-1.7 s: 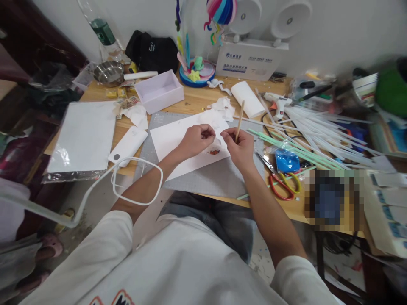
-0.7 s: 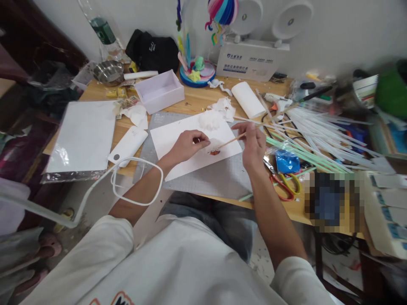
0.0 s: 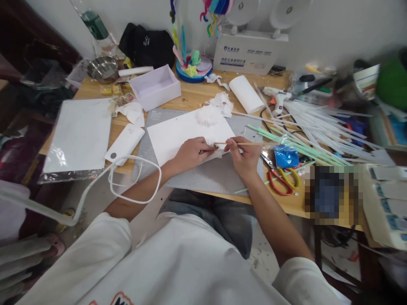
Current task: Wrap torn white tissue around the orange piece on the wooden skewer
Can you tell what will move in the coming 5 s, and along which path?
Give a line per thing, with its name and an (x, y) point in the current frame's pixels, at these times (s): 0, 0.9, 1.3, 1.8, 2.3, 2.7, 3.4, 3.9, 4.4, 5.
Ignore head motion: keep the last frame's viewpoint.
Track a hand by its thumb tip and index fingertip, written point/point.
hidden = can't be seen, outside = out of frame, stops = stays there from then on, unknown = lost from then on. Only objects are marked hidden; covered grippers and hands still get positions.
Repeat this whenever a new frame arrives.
wooden skewer: (240, 143) (240, 145) (240, 145) (240, 145) (239, 151) (239, 151) (222, 125) (251, 131) (254, 127) (258, 127)
torn white tissue wrapping: (218, 151) (218, 148) (217, 148) (217, 149) (216, 149) (216, 149) (211, 141) (207, 144) stops
left hand: (214, 152)/(217, 152) (212, 147)/(216, 148) (212, 149)/(214, 150) (214, 147)/(212, 148) (212, 146)/(211, 147) (211, 145)/(210, 146) (204, 143)/(210, 139) (207, 133)/(209, 129) (223, 96)/(217, 102) (215, 112)/(224, 113)
right hand: (230, 139)/(225, 149) (231, 140)/(227, 150) (231, 140)/(226, 150) (233, 140)/(228, 149) (228, 147)/(225, 154) (227, 146)/(224, 153) (212, 131)/(217, 142) (255, 117)/(243, 133) (259, 117)/(244, 131) (260, 116)/(246, 131)

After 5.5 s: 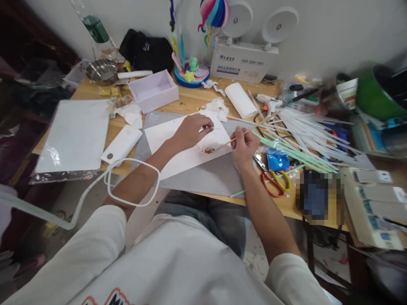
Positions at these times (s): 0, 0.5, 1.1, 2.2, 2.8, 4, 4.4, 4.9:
wooden skewer: (240, 136) (231, 138) (230, 138) (237, 140) (227, 146) (258, 129) (251, 130) (246, 132)
small white tissue scrap: (206, 131) (207, 161) hidden hidden hidden hidden hidden hidden
left hand: (212, 130)/(212, 132) (204, 163)/(208, 163) (204, 149)/(205, 151) (205, 148)/(204, 151) (205, 147)/(203, 150) (199, 128)/(202, 126) (205, 104)/(209, 102) (206, 100)/(210, 99)
right hand: (239, 127)/(231, 141) (221, 134)/(218, 146) (222, 134)/(219, 146) (231, 134)/(223, 145) (213, 143)/(214, 153) (261, 119)/(243, 135) (250, 121)/(236, 135) (250, 120)/(236, 134)

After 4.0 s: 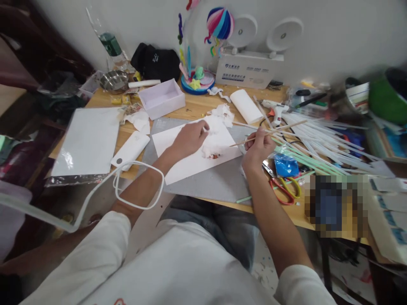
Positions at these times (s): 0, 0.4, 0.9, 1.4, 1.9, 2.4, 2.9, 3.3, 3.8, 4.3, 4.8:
wooden skewer: (266, 134) (258, 135) (253, 137) (242, 143) (237, 142) (235, 143) (241, 148) (230, 151) (213, 140) (236, 142) (236, 144)
small white tissue scrap: hidden hidden (214, 106) (205, 157) (210, 167) hidden hidden hidden hidden hidden hidden
left hand: (206, 132)/(208, 131) (211, 109)/(215, 107) (212, 105)/(216, 104) (208, 156)/(206, 156) (205, 167)/(209, 168) (207, 158)/(210, 158) (208, 156)/(210, 157) (209, 155)/(210, 156) (213, 164)/(206, 155) (209, 156)/(207, 154) (209, 155)/(208, 153)
right hand: (268, 125)/(250, 140) (257, 126)/(243, 140) (257, 125)/(242, 139) (230, 140)/(225, 153) (225, 139)/(221, 151) (225, 139)/(221, 150) (227, 146)/(226, 158) (216, 149)/(220, 159) (204, 145)/(211, 155) (224, 141)/(223, 155) (222, 142)/(221, 154)

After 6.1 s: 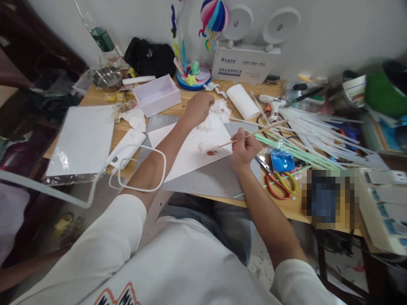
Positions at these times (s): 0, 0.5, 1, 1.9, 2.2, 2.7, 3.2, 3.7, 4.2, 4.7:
wooden skewer: (247, 136) (249, 134) (244, 136) (238, 142) (233, 144) (227, 145) (231, 137) (233, 138) stops
torn white tissue wrapping: (205, 147) (205, 147) (205, 147) (214, 151) (213, 149) stops
left hand: (208, 106)/(214, 109) (219, 103)/(219, 108) (214, 94)/(214, 98) (208, 149)/(212, 152) (210, 147)/(211, 150) (209, 144)/(211, 145) (210, 157)/(210, 147) (208, 148)/(209, 149) (209, 152)/(209, 149) (211, 150)/(210, 148)
right hand: (242, 129)/(230, 141) (241, 129)/(229, 140) (241, 128)/(229, 139) (229, 138)/(223, 150) (219, 141)/(223, 155) (215, 143)/(217, 154) (219, 134)/(219, 146) (225, 134)/(221, 148) (229, 133)/(223, 145) (227, 133)/(225, 146)

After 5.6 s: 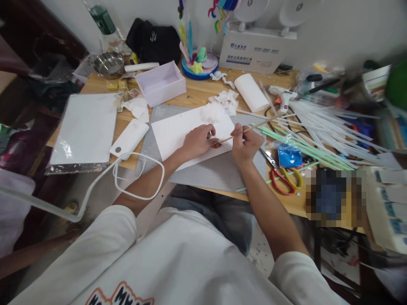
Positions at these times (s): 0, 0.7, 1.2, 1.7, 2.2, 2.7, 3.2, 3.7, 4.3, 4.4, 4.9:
wooden skewer: (244, 131) (243, 129) (268, 129) (270, 127) (258, 132) (247, 132) (243, 131) (248, 132) (246, 130) stops
left hand: (216, 141)/(214, 138) (216, 142)/(213, 138) (227, 111)/(230, 108) (233, 104)/(232, 107) (219, 147)/(219, 148) (217, 143)/(219, 144) (216, 142)/(220, 143) (218, 145)/(220, 141) (219, 141)/(220, 143) stops
right hand: (238, 124)/(231, 138) (236, 122)/(230, 135) (261, 121)/(240, 131) (263, 120)/(244, 132) (254, 125)/(238, 136) (235, 128)/(232, 143) (231, 129)/(232, 144) (242, 124)/(233, 137) (237, 125)/(231, 140) stops

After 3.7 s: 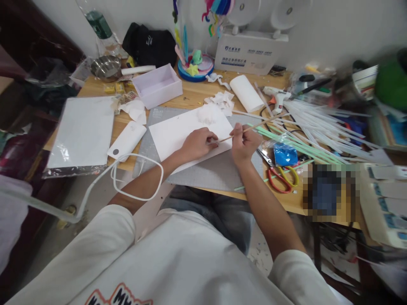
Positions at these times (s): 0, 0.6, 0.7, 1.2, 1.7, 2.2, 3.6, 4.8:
wooden skewer: (244, 131) (242, 130) (242, 129) (240, 130) (241, 130) (260, 126) (244, 129) (246, 134)
left hand: (216, 145)/(218, 142) (216, 142)/(217, 143) (216, 142)/(217, 143) (214, 141)/(218, 142) (212, 140)/(218, 141) (219, 113)/(222, 111) (215, 147)/(216, 148) (214, 141)/(216, 145)
right hand: (237, 124)/(230, 137) (233, 125)/(227, 140) (232, 125)/(227, 140) (231, 126)/(227, 141) (233, 123)/(228, 137) (254, 120)/(238, 132) (236, 123)/(227, 137) (240, 126)/(230, 137)

